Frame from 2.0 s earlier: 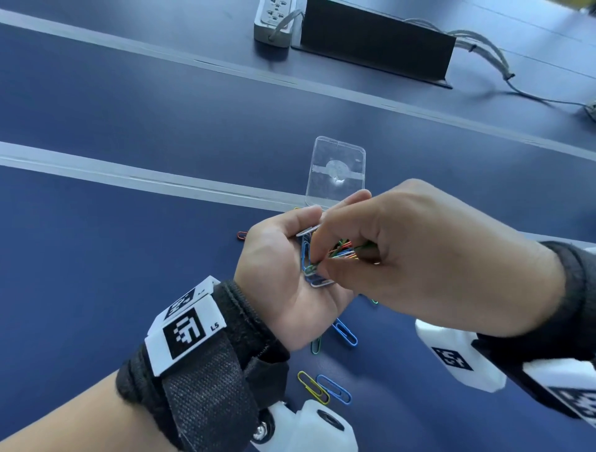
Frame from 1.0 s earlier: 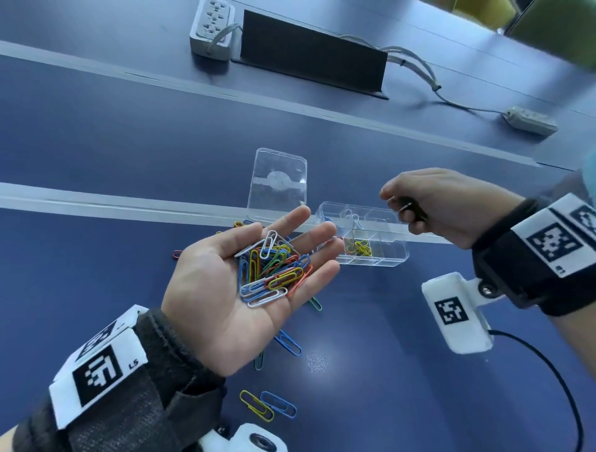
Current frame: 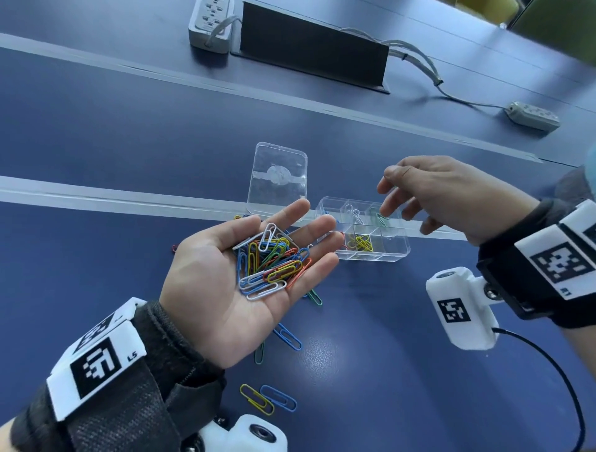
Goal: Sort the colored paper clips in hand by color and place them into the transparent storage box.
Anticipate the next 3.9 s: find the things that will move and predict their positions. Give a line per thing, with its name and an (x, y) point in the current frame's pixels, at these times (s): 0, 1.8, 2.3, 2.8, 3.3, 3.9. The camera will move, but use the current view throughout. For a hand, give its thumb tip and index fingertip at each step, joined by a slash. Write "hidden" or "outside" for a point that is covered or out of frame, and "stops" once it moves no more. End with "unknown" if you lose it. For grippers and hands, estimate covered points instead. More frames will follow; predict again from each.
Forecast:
bunch of mixed colored paper clips: (271, 262) (261, 280) (268, 259) (267, 271) (261, 275) (268, 255)
light blue paper clips: hidden (253, 267) (274, 200) (277, 211) (280, 222) hidden
left hand: (267, 226)/(298, 227) (275, 250)/(263, 247) (266, 209)/(296, 200) (257, 225)/(306, 216) (265, 219)/(266, 229) (261, 206)/(293, 183)
right hand: (383, 170)/(377, 195) (247, 276)/(233, 278) (278, 214)/(255, 201) (245, 262)/(238, 263) (226, 250)/(226, 250) (295, 214)/(293, 226)

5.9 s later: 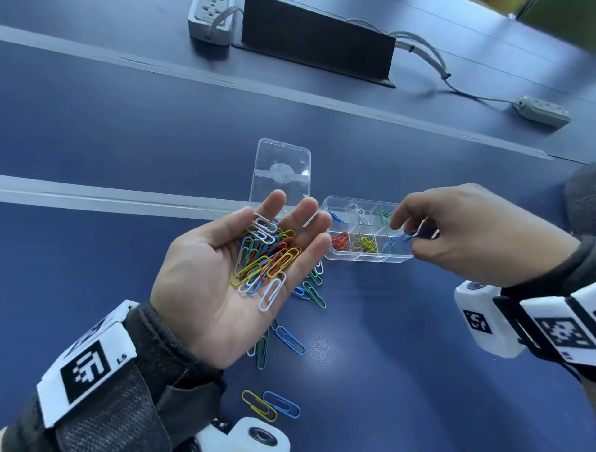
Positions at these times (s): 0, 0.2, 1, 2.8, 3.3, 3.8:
bunch of mixed colored paper clips: hidden (263, 257) (264, 260) (281, 263) (266, 255) (264, 254)
light blue paper clips: (408, 237) (393, 245) stops
white paper clips: hidden (261, 227) (267, 226) (259, 197) (373, 179) (363, 210)
right hand: (415, 237)/(387, 230) (414, 234)/(392, 230) (273, 270)/(263, 271) (257, 214)/(262, 218) (373, 192)/(376, 190) (373, 201)/(370, 209)

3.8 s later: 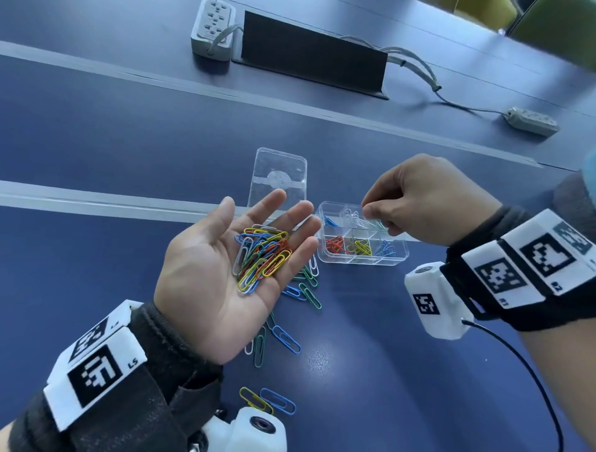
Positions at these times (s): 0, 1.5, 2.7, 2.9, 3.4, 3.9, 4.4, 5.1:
bunch of mixed colored paper clips: (262, 256) (261, 260) (272, 264) (266, 263) (266, 262) (263, 259) stops
yellow paper clips: (276, 263) (276, 270) (359, 248) stops
red paper clip: hidden hidden (291, 270) (288, 274) (285, 245) (339, 218) (335, 245) (335, 245)
left hand: (237, 200)/(288, 198) (241, 205)/(292, 196) (266, 211)/(302, 213) (252, 209)/(308, 202) (252, 209)/(308, 203) (253, 208)/(305, 200) (250, 208)/(302, 200) (250, 204)/(303, 192)
right hand: (366, 207)/(364, 215) (280, 284)/(269, 270) (342, 225)/(328, 223) (293, 291)/(277, 282) (295, 241)/(281, 240) (345, 212)/(340, 217) (333, 216)/(324, 220) (284, 252)/(274, 243)

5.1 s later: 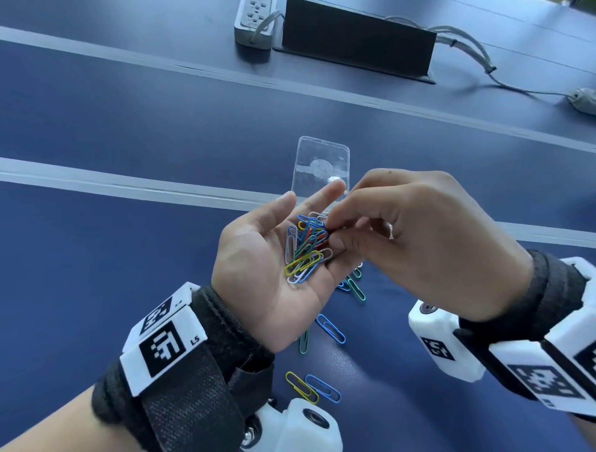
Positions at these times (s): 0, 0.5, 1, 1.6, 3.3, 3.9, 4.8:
bunch of mixed colored paper clips: (307, 248) (310, 251) (314, 248) (311, 250) (315, 253) (296, 240) (307, 242)
blue paper clips: (314, 223) (303, 214) (318, 217) (319, 214) (335, 211) (399, 198) (390, 204)
yellow paper clips: hidden hidden hidden hidden (324, 232) (304, 221) (318, 221)
left hand: (299, 191)/(351, 180) (296, 202)/(352, 199) (301, 203)/(349, 195) (300, 199)/(356, 191) (315, 208)/(360, 202) (293, 202)/(331, 195) (293, 193)/(346, 182)
right hand: (333, 241)/(322, 232) (320, 243)/(291, 229) (337, 212)/(315, 209) (334, 222)/(323, 216) (339, 218)/(330, 218) (406, 200)/(398, 209) (339, 212)/(316, 208)

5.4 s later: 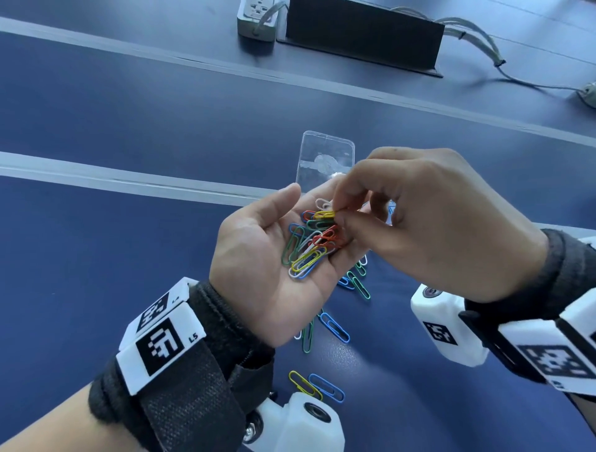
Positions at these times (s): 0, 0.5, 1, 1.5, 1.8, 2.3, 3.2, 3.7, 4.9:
bunch of mixed colored paper clips: (309, 242) (308, 253) (300, 251) (313, 240) (309, 240) (314, 242) (311, 252) (306, 248) (310, 250)
yellow paper clips: (323, 215) (307, 234) (303, 267) (358, 178) (427, 197) (411, 238) stops
white paper clips: hidden hidden hidden (330, 214) (325, 213) (331, 216) (313, 238) (306, 244) (309, 232)
left hand: (300, 192)/(359, 183) (289, 182)/(356, 190) (293, 193)/(359, 193) (294, 186)/(357, 188) (295, 184)/(353, 182) (300, 187)/(357, 185) (289, 181)/(357, 194) (294, 189)/(361, 201) (301, 193)/(338, 213)
right hand: (343, 219)/(334, 217) (325, 230)/(297, 235) (317, 262)/(302, 267) (366, 184)/(355, 184) (431, 197)/(421, 203) (394, 211)/(387, 220) (320, 237)/(297, 237) (324, 248)/(319, 252) (318, 229)/(311, 226)

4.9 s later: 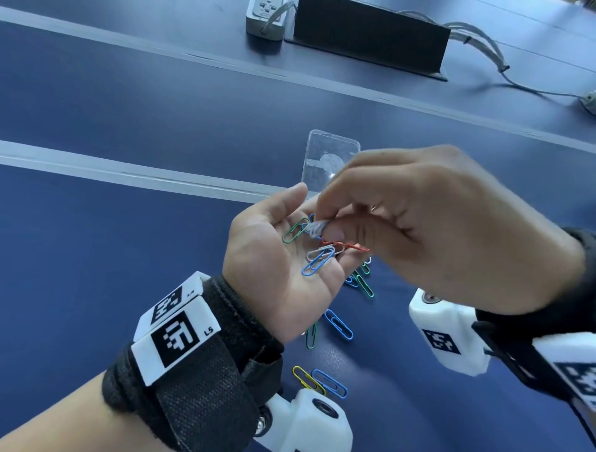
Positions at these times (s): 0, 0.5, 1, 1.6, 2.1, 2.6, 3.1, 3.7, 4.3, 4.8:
white paper clips: (316, 228) (425, 193) (411, 207) (411, 207) hidden hidden hidden hidden hidden hidden
red paper clips: hidden hidden (331, 234) (338, 238) (330, 237) (328, 236) (328, 237) (327, 215) (381, 166) hidden
right hand: (326, 225)/(318, 222) (436, 196)/(424, 194) (435, 200)/(412, 207) (448, 190)/(413, 202) (346, 261)/(328, 248) (334, 254)/(306, 247) (344, 244)/(336, 237) (331, 224)/(325, 217) (376, 150)/(368, 160) (349, 240)/(338, 240)

